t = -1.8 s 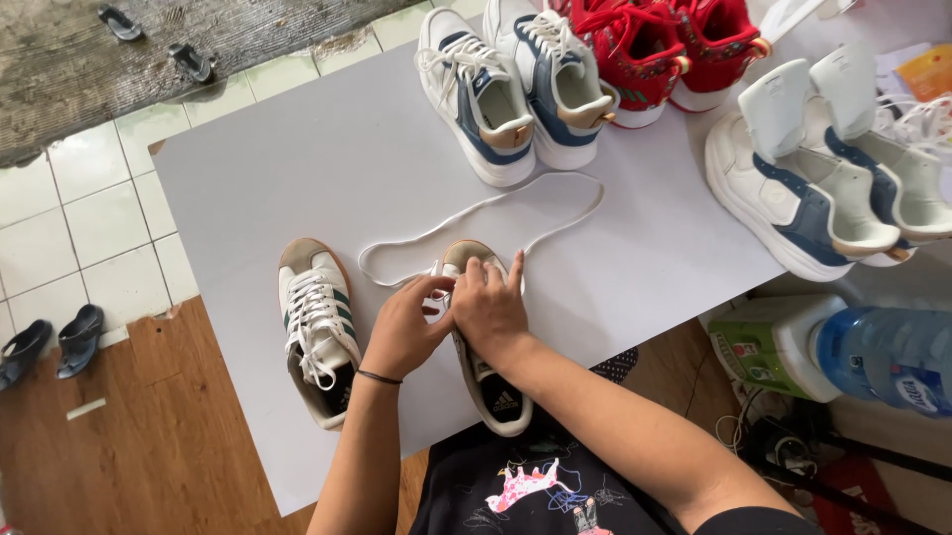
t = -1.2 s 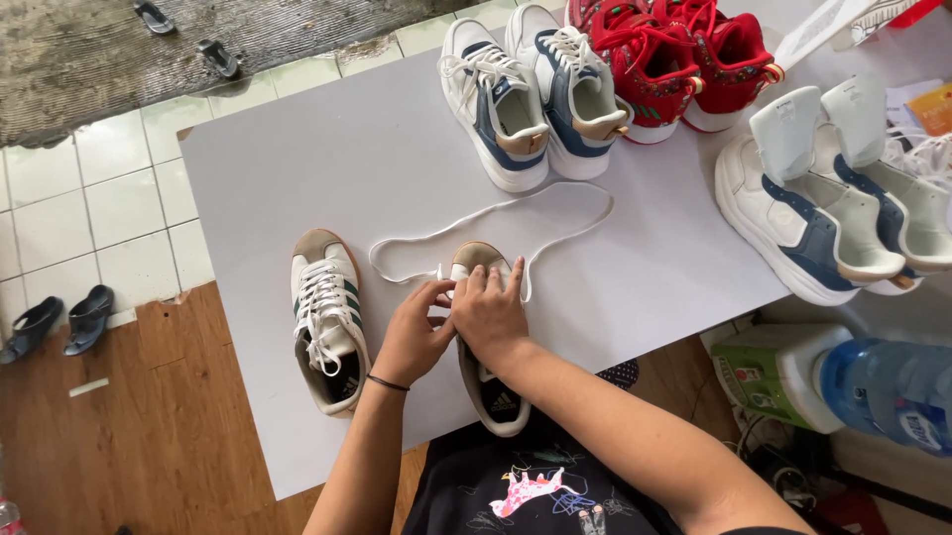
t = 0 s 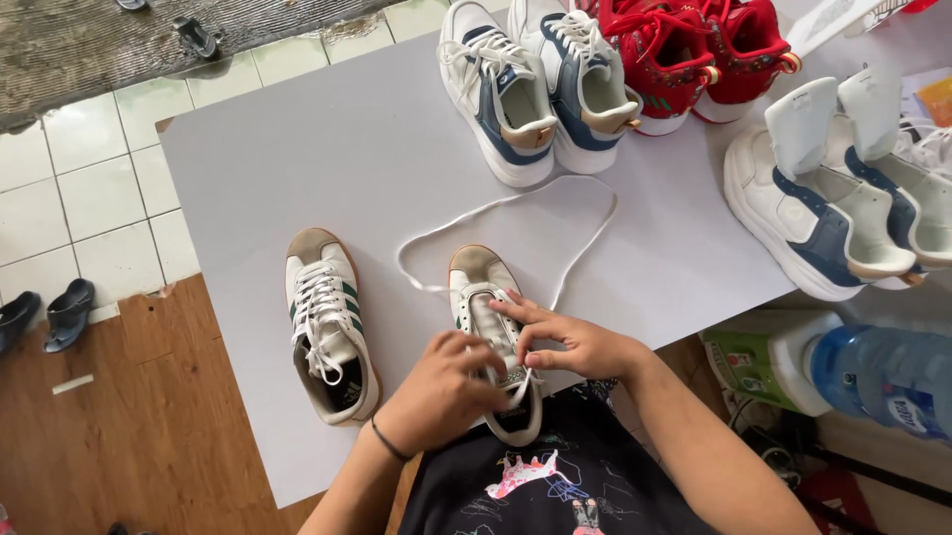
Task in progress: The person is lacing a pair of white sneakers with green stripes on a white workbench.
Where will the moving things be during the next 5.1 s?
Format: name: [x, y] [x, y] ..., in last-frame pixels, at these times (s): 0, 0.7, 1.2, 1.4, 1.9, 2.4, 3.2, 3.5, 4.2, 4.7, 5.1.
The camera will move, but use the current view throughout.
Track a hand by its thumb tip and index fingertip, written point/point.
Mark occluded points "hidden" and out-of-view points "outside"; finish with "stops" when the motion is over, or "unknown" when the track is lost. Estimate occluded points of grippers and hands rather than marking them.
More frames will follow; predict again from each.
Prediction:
white sneaker with green stripes: [494, 343] [487, 346] [479, 369] stops
white shoelace: [503, 202] [508, 199] [508, 210] [489, 248] [494, 233] [491, 235] [466, 250] [468, 250] [489, 274] [481, 261] [472, 250]
left hand: [505, 403]/[508, 408] [502, 514]/[510, 512] [470, 340]/[462, 326] [436, 238]/[425, 220] [465, 254]/[467, 252] [458, 234]/[462, 230] [419, 172]/[412, 167] [428, 178]/[428, 174] [472, 260]/[471, 265] [421, 208]/[418, 211] [444, 153]/[439, 128]
right hand: [523, 364]/[522, 370] [538, 375]/[531, 386] [513, 307]/[497, 308] [496, 237]/[481, 234] [485, 295]/[471, 300] [484, 266]/[470, 274] [459, 174]/[447, 171] [469, 202]/[462, 189] [463, 507]/[454, 507] [480, 221]/[474, 216] [458, 149]/[454, 128]

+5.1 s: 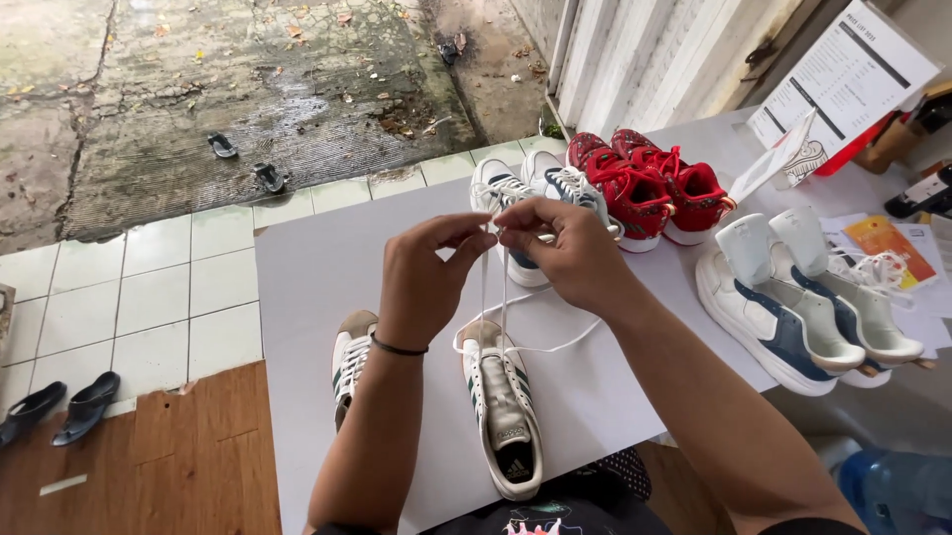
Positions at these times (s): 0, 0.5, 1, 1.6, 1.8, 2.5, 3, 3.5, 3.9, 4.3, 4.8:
white sneaker with green stripes: [501, 407] [501, 407] [501, 407] [501, 407] [501, 407] [504, 404] [506, 417] [503, 420] [500, 421] [500, 428] [501, 433]
white shoelace: [503, 302] [501, 305] [502, 305] [505, 306] [506, 311] [506, 348] [533, 400] [503, 377] [501, 380] [502, 400] [502, 399]
left hand: [489, 236]/[487, 221] [490, 230]/[495, 215] [499, 233]/[500, 211] [511, 260]/[515, 253] [511, 255]/[514, 250] [511, 320]/[509, 302] [508, 359]/[511, 328] [500, 339]/[503, 322] [494, 346]/[510, 342] [488, 362]/[500, 362] [480, 362]/[493, 376]
right hand: [497, 236]/[495, 224] [503, 232]/[502, 220] [508, 236]/[505, 221] [511, 278]/[512, 264] [509, 270]/[503, 261] outside outside [510, 412]/[514, 411] [514, 401]/[512, 407] [528, 457]/[520, 464] [515, 461]/[514, 468]

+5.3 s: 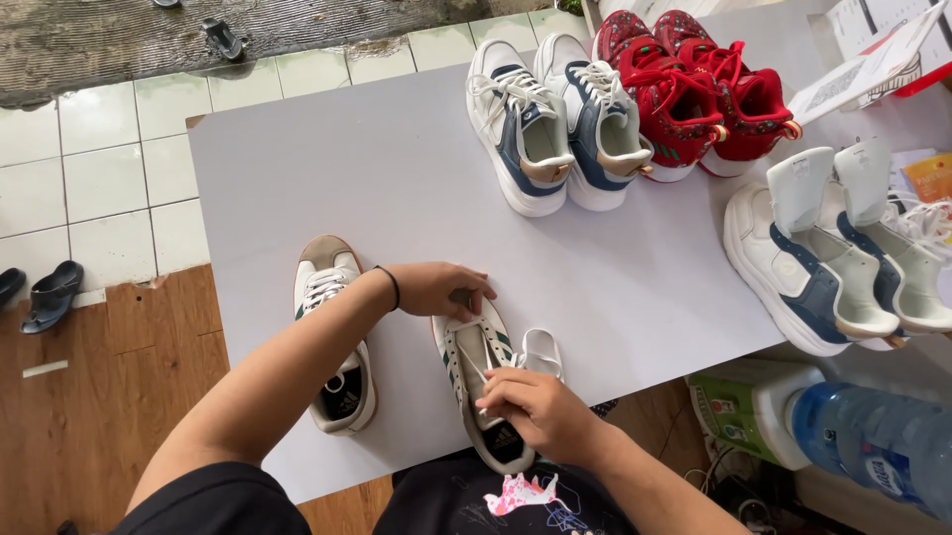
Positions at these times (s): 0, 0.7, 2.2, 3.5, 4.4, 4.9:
white sneaker with green stripes: [482, 376] [488, 371] [472, 337] [482, 361] [483, 377] [482, 377]
white shoelace: [488, 349] [501, 348] [447, 337] [486, 297] [477, 324] [483, 328]
left hand: [469, 316]/[491, 305] [488, 354]/[469, 343] outside [443, 320]/[446, 318] [466, 357]/[459, 343] [458, 358]/[460, 348]
right hand: [488, 407]/[482, 410] [514, 384]/[513, 385] [524, 308]/[529, 302] [457, 336]/[458, 324] [467, 358]/[470, 344] [507, 385]/[512, 395]

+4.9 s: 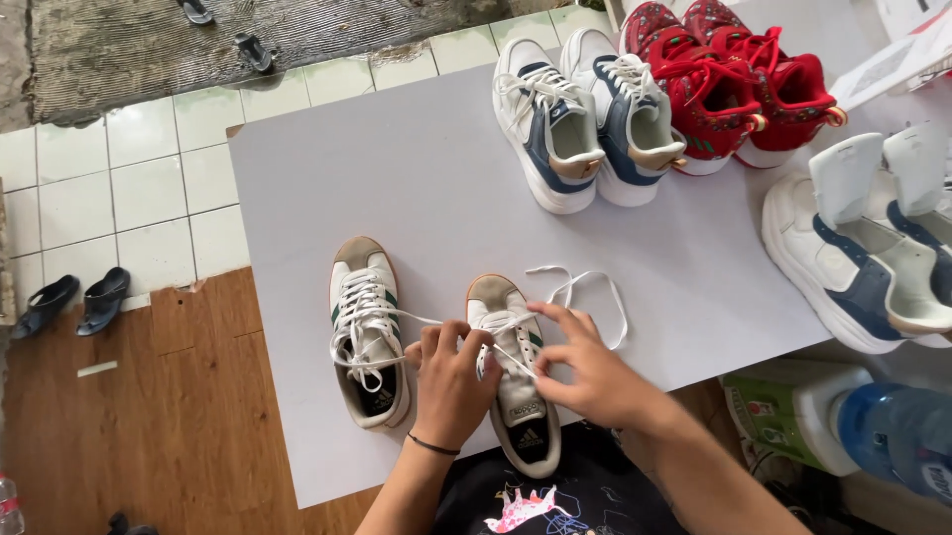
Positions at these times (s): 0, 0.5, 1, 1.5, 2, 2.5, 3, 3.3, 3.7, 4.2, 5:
left hand: [487, 356]/[489, 346] [483, 334]/[460, 349] [481, 320]/[470, 337] [503, 363]/[473, 340] [497, 349]/[488, 333] [510, 353]/[482, 336] [492, 350]/[492, 333] [482, 350]/[475, 333] [484, 347]/[476, 334] [510, 343]/[506, 336] [512, 333]/[508, 328]
right hand: [537, 382]/[542, 393] [632, 397]/[649, 406] [525, 359]/[536, 361] [542, 408]/[561, 421] [601, 441]/[618, 448] [610, 445]/[627, 453] [697, 405]/[716, 421] [640, 388]/[650, 393] [559, 291]/[554, 271] [547, 292]/[542, 293] [520, 316]/[522, 321]

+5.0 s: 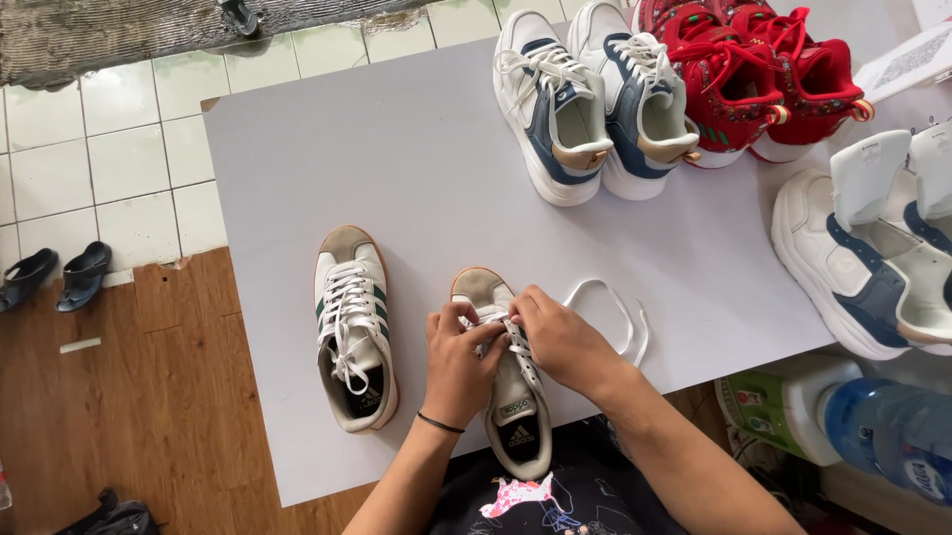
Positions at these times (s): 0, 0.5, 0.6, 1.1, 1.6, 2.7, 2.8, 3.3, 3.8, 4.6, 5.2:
white sneaker with green stripes: [503, 373] [507, 369] [507, 367] [507, 368] [526, 365] [523, 361] stops
white shoelace: [501, 321] [510, 316] [512, 316] [509, 316] [514, 329] [525, 317] [525, 317] [516, 314] stops
left hand: [507, 335]/[504, 329] [519, 330]/[513, 323] [519, 329]/[513, 322] [515, 328]/[509, 325] outside/[22, 432] [509, 331]/[492, 339] [508, 331]/[492, 344] [461, 353]/[433, 372] [457, 354]/[432, 374] [479, 330]/[465, 304] [502, 331]/[495, 315]
right hand: [516, 317]/[518, 321] [524, 311]/[533, 319] [521, 312]/[530, 319] [515, 339]/[520, 308] [545, 340]/[535, 310] [555, 326]/[551, 313] [533, 324]/[546, 313] [534, 307]/[541, 297] [517, 323]/[529, 292] [530, 317]/[528, 314] [536, 305]/[534, 313]

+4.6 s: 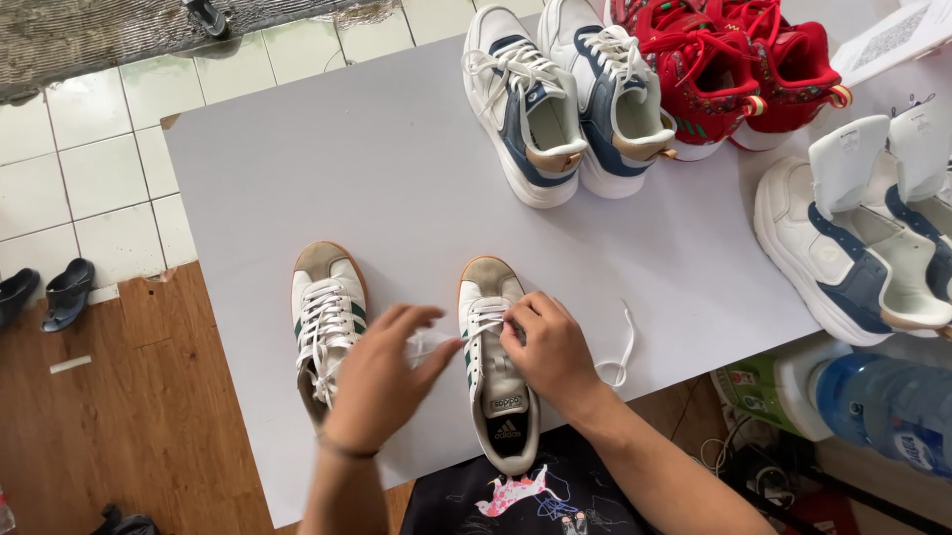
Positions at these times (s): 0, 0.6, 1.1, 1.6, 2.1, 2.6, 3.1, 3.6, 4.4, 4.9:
white sneaker with green stripes: [498, 366] [500, 367] [500, 365] [500, 364] [499, 363] [499, 362] [499, 362] [500, 362] [502, 382] [504, 397]
white shoelace: [488, 322] [497, 320] [493, 320] [494, 319] [491, 319] [491, 321] [485, 314] [486, 314] [485, 337] [501, 368]
left hand: [456, 346]/[441, 319] [482, 342]/[475, 325] [487, 338]/[476, 313] [487, 337]/[474, 318] [463, 323]/[444, 349] [405, 321]/[400, 297] [456, 333]/[453, 330] [463, 328]/[458, 320] [480, 373]/[466, 357] [482, 386]/[466, 355]
right hand: [511, 325]/[509, 321] [516, 312]/[515, 320] [511, 319]/[505, 322] [515, 322]/[510, 312] [512, 324]/[514, 322] [508, 346]/[511, 325] [486, 348]/[485, 337] [480, 345]/[485, 334] [486, 372]/[485, 357] [594, 461]/[608, 472]

